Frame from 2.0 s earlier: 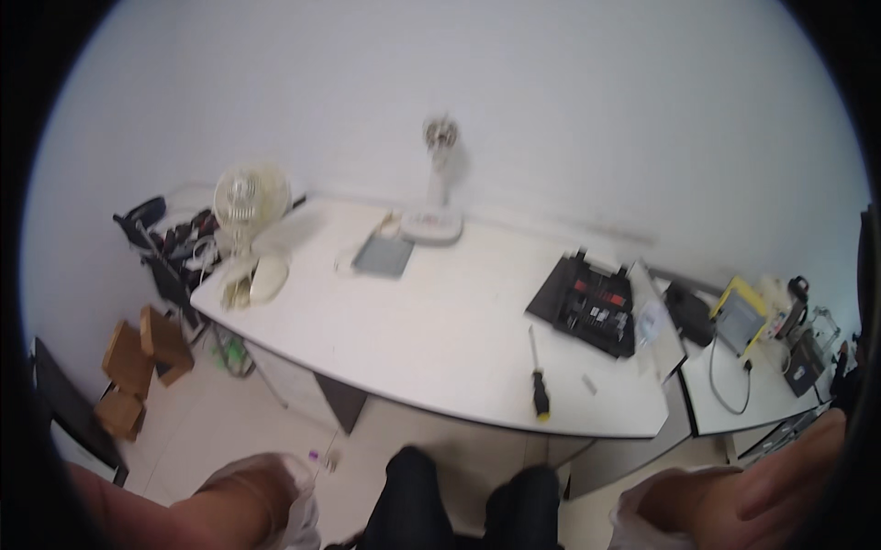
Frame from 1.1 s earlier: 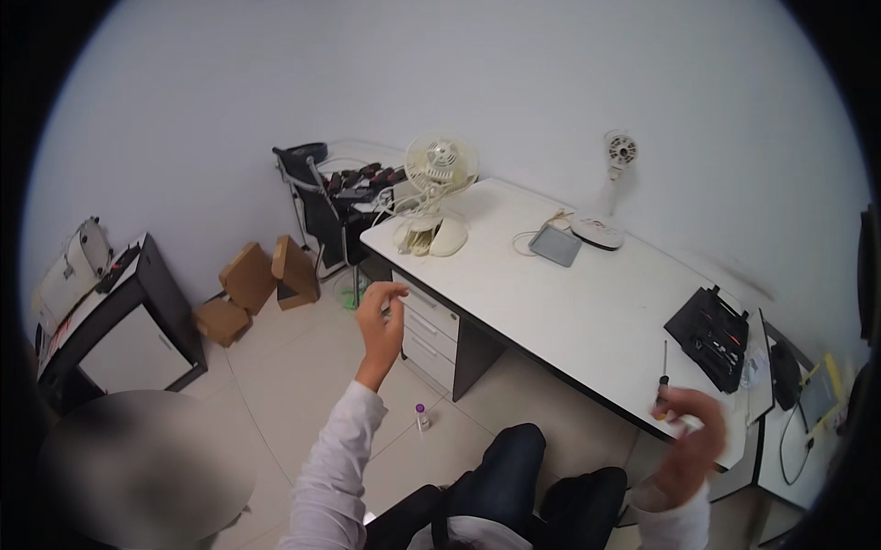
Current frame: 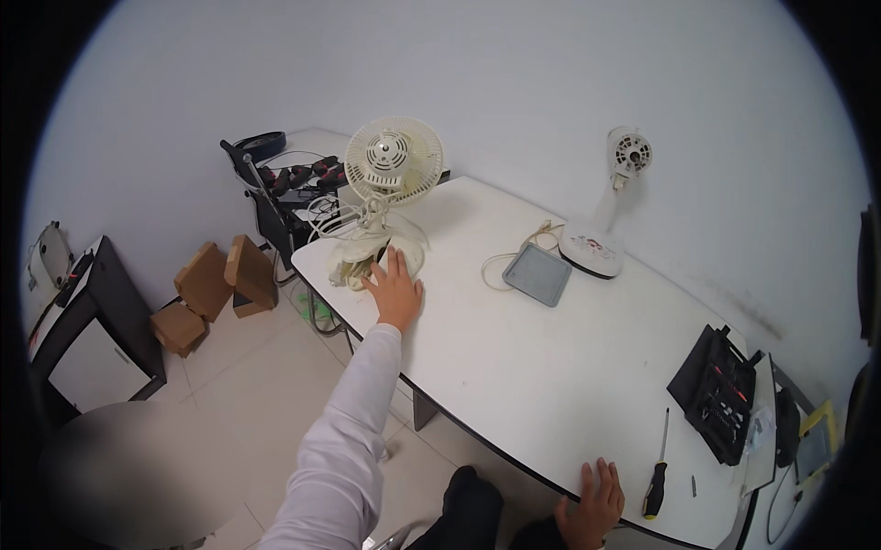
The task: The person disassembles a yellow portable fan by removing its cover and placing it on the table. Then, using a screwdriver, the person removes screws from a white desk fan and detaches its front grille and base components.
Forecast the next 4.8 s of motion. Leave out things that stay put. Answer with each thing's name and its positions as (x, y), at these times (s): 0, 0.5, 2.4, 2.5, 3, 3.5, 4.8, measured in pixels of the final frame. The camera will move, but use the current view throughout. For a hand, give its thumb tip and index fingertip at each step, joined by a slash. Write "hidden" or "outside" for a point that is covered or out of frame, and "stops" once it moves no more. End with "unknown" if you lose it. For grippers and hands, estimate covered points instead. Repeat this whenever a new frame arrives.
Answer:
cream desk fan: (387, 192) (387, 192) (462, 189) (485, 188) (501, 209) (531, 236) (587, 381)
left hand: (417, 284)/(400, 252) (416, 296)/(401, 264) (436, 210)/(439, 193) (462, 218)/(474, 200) (484, 217)/(511, 206) (484, 266)/(507, 250) (565, 426)/(566, 385)
right hand: (566, 498)/(589, 464) (569, 497)/(590, 464) (563, 495)/(584, 464) (562, 493)/(585, 463) (547, 506)/(578, 470) (637, 536)/(622, 534) (601, 420)/(591, 386)

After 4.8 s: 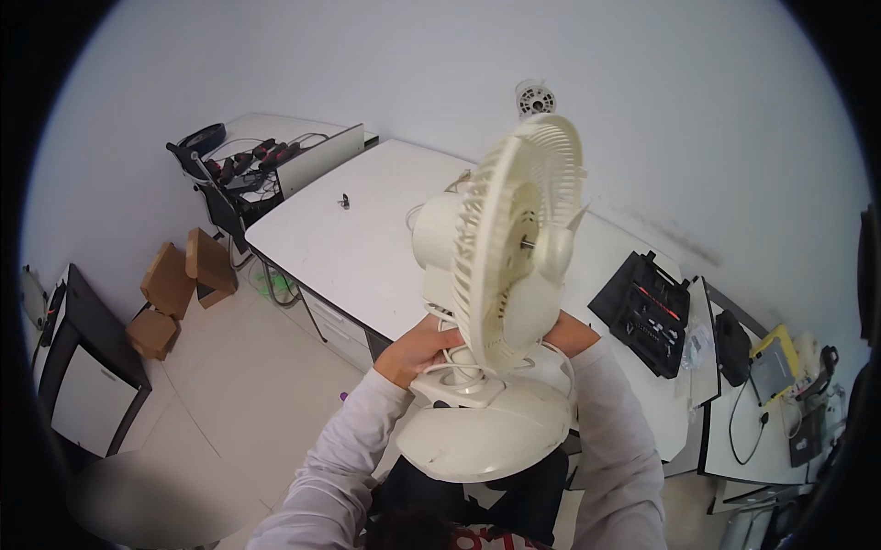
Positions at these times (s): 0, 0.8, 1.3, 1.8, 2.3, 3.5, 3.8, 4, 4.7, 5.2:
cream desk fan: (489, 296) (522, 324) (511, 278) (539, 272) (551, 254) (423, 269) (406, 292) (397, 306) (400, 300) (499, 262)
black and yellow screwdriver: (587, 381) (587, 381) (587, 381) (576, 378) (584, 380) (564, 354) (572, 353) (591, 323) (323, 427) (328, 437)
left hand: (470, 331)/(476, 303) (491, 372)/(473, 315) (499, 320)/(455, 271) (534, 304)/(497, 279) (550, 276)/(521, 258) (385, 250)/(422, 237) (381, 304)/(418, 291) (394, 276)/(434, 264) (431, 330)/(400, 316) (507, 293)/(462, 274)
right hand: (513, 331)/(502, 304) (528, 337)/(523, 308) (603, 374)/(614, 354) (561, 398)/(583, 376) (584, 407)/(589, 384) (511, 404)/(525, 374) (534, 389)/(537, 381) (569, 335)/(562, 334) (352, 449)/(349, 442) (373, 457)/(368, 445)

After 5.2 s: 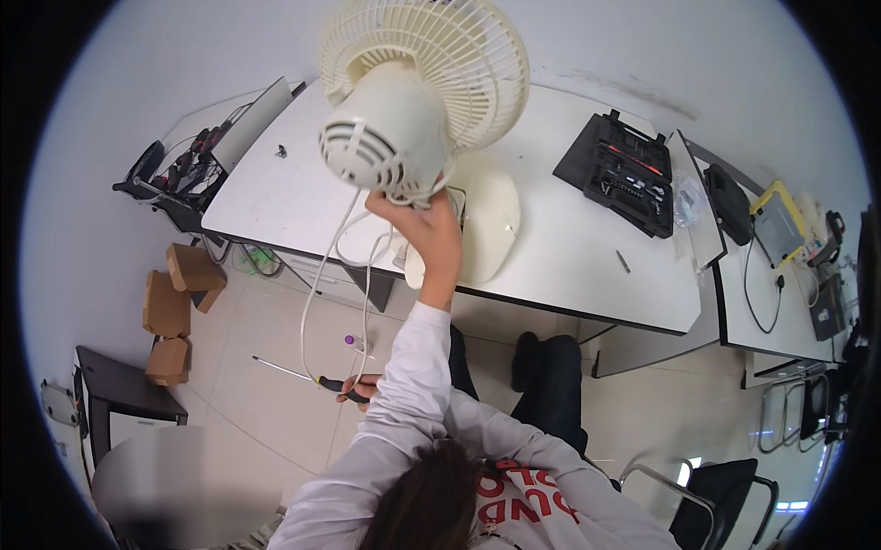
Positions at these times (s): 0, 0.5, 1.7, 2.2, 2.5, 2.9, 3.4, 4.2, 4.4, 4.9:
cream desk fan: (420, 144) (447, 122) (474, 131) (480, 135) (484, 131) (482, 135) (469, 132) stops
black and yellow screwdriver: (328, 384) (375, 360) (595, 302) (540, 220) (550, 229) (551, 233) (531, 227) (506, 246) (499, 254) (512, 247)
left hand: (437, 173)/(385, 170) (461, 145)/(424, 140) (480, 203)/(461, 146) (461, 209)/(468, 177) (464, 213)/(473, 184) (463, 217)/(470, 193) (456, 213)/(457, 184) (439, 221)/(443, 199) stops
right hand: (378, 391)/(370, 380) (419, 406)/(407, 393) (567, 321)/(570, 302) (514, 229)/(518, 216) (525, 236)/(530, 222) (526, 240)/(530, 228) (507, 233)/(508, 224) (487, 244)/(488, 241) (482, 249)/(481, 244) (489, 249)/(489, 243)

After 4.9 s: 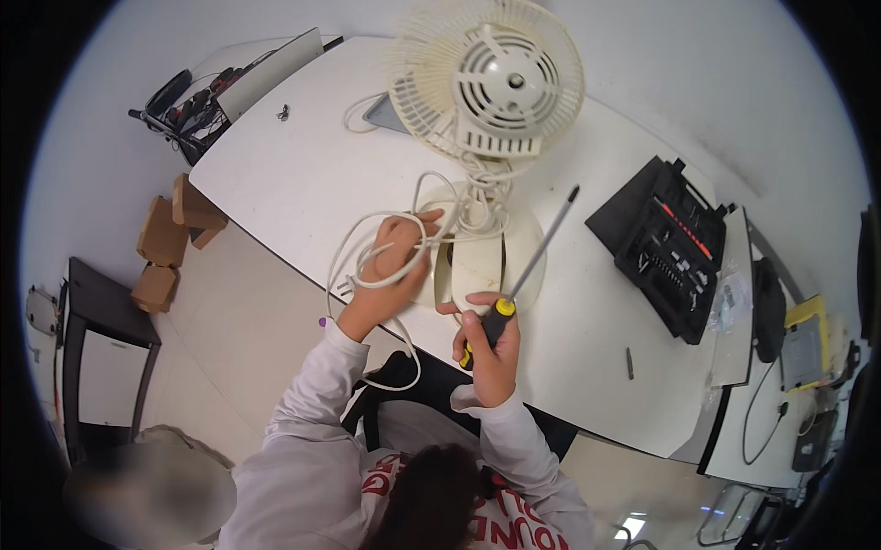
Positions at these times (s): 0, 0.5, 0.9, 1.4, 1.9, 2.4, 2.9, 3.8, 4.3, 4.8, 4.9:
black and yellow screwdriver: (500, 315) (529, 346) (523, 343) (533, 382) (582, 357) (666, 356) (640, 298) (661, 221) (629, 224) (590, 233) (570, 213)
left hand: (419, 255)/(433, 234) (435, 277)/(449, 243) (430, 274)/(448, 245) (417, 260)/(424, 225) (363, 171)/(355, 144) (507, 144)/(507, 23) (520, 136)/(532, 61) (522, 143)/(498, 29) (530, 145)/(520, 38) (524, 143)/(514, 45) (531, 144)/(523, 46)
right hand: (468, 315)/(470, 304) (497, 342)/(507, 332) (494, 342)/(500, 327) (509, 408)/(532, 370) (575, 399)/(598, 367) (666, 431)/(721, 417) (643, 410)/(709, 395) (747, 378)/(777, 319) (710, 386)/(739, 359) (514, 502)/(652, 489) outside

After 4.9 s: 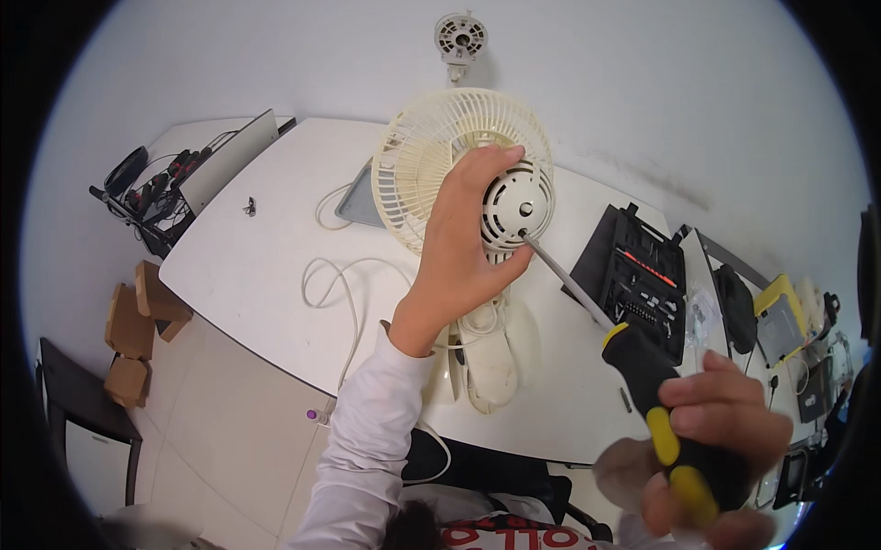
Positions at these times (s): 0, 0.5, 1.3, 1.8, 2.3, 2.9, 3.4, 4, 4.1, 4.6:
black and yellow screwdriver: (625, 349) (647, 331) (641, 353) (587, 290) (651, 368) (673, 293) (659, 313) (632, 331) (627, 333) (662, 286)
left hand: (525, 240)/(520, 154) (515, 241)/(514, 160) (609, 354)/(672, 295) (650, 353)/(693, 316) (632, 374)/(680, 338) (527, 245)/(538, 165) (522, 241)/(529, 169) (518, 241)/(526, 168) stops
right hand: (641, 548)/(740, 490) (763, 462)/(769, 427) (630, 540)/(668, 499) (743, 504)/(720, 491) (755, 514)/(708, 490) (796, 430)/(789, 352) (774, 478)/(786, 399) (720, 525)/(756, 468) (722, 519)/(753, 470) (792, 446)/(825, 302)

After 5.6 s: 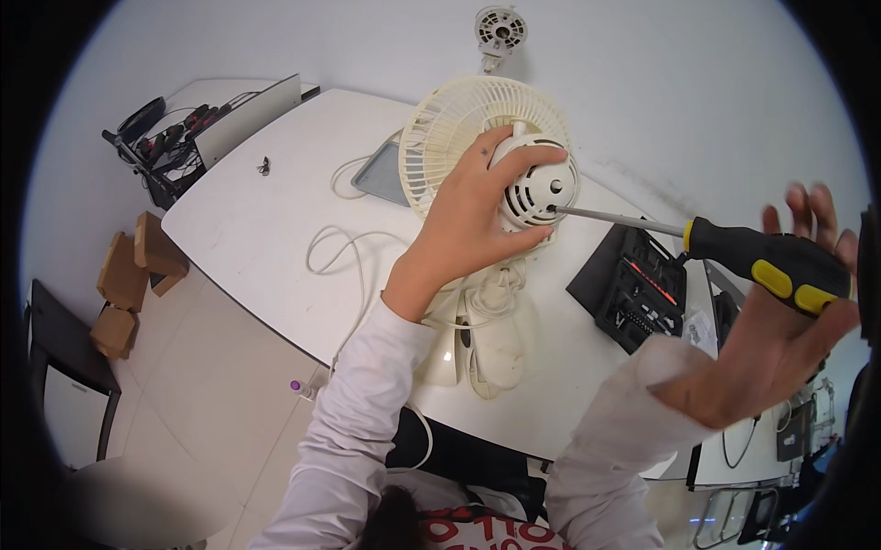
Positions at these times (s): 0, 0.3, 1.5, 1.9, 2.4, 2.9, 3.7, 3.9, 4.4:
cream desk fan: (504, 223) (506, 227) (483, 232) stops
black and yellow screwdriver: (702, 238) (696, 245) (647, 264) (639, 264) (716, 297) (713, 276) stops
left hand: (541, 230)/(556, 161) (544, 232)/(560, 161) (734, 348)/(751, 317) (733, 346)/(748, 293) (720, 340)/(744, 290) (737, 360)/(751, 261) (723, 318)/(741, 272) (730, 325)/(746, 271) (715, 314)/(741, 269)
right hand: (850, 319)/(834, 213) (839, 376)/(843, 252) (825, 382)/(816, 336) (804, 395)/(785, 399) (796, 388)/(788, 324) (801, 361)/(817, 294) (804, 332)/(809, 272) (797, 346)/(806, 284) (796, 354)/(802, 294)

